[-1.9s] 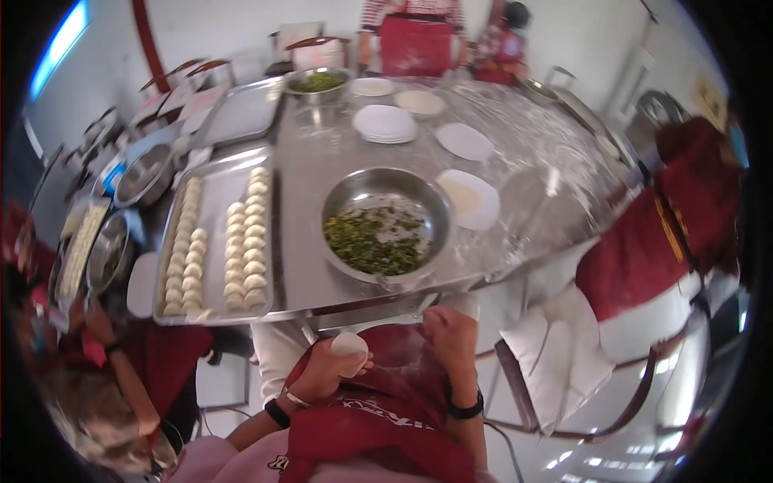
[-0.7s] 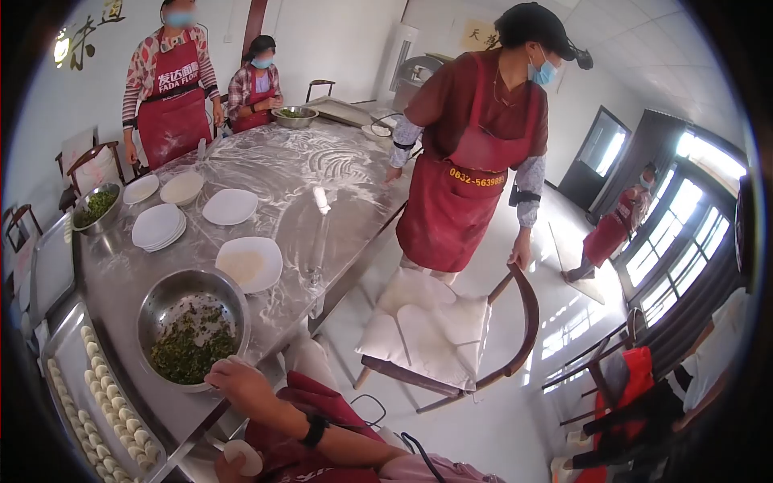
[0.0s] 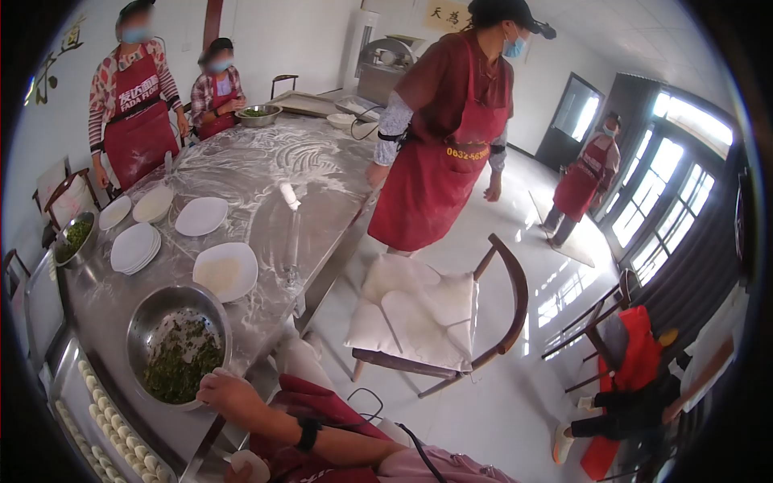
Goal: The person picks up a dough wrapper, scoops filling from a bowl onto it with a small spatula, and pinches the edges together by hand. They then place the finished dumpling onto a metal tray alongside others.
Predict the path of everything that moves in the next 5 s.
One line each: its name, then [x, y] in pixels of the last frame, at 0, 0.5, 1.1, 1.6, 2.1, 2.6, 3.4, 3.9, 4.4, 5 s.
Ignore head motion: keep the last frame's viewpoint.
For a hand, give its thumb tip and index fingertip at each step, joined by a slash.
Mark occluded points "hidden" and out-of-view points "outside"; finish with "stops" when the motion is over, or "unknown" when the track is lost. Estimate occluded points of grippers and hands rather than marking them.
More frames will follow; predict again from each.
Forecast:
round dough wrapper: [250, 467] [250, 464] [248, 465] [250, 464] [249, 464] [249, 466] [244, 466] [243, 456] [231, 454] [217, 452]
left hand: [247, 466]/[237, 455] [259, 472]/[250, 460] [254, 467]/[246, 459] [252, 464]/[248, 458] [254, 478]/[251, 468] [244, 464]/[249, 460] [242, 468]/[239, 463] [256, 471]/[244, 457] [243, 466]/[237, 458] [236, 460]/[235, 454]

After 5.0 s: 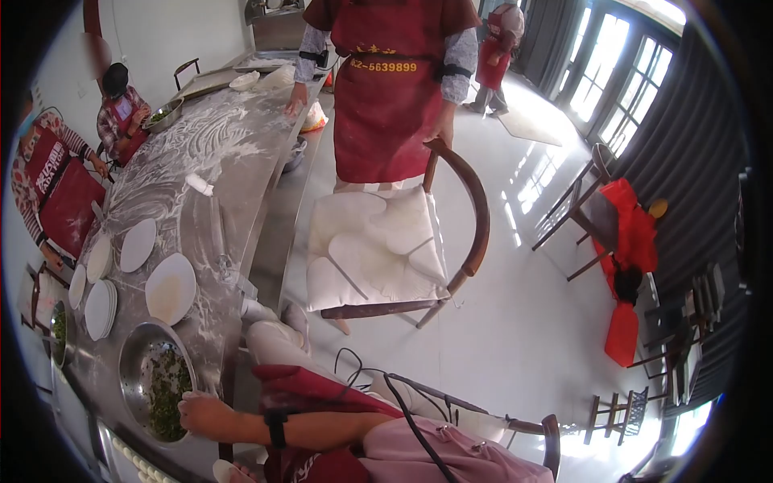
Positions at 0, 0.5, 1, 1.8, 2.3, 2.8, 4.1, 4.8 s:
round dough wrapper: [225, 472] [232, 481] outside [165, 467] [165, 467] [151, 462] [153, 456] [156, 471]
small filling spatula: hidden hidden hidden [150, 383] [154, 392] [148, 388] [150, 436] [146, 375]
left hand: [242, 474]/[240, 468] [253, 476]/[246, 473] outside/[231, 474] [154, 468]/[156, 456] [155, 468]/[156, 455] [139, 464]/[140, 449] [143, 459]/[140, 443] [146, 476]/[143, 457]
right hand: [195, 429]/[196, 424] [193, 429]/[192, 426] [197, 427]/[186, 424] [140, 370]/[144, 369] [146, 383]/[150, 383] [142, 373]/[146, 374] [138, 421]/[141, 419] [136, 363]/[141, 360]

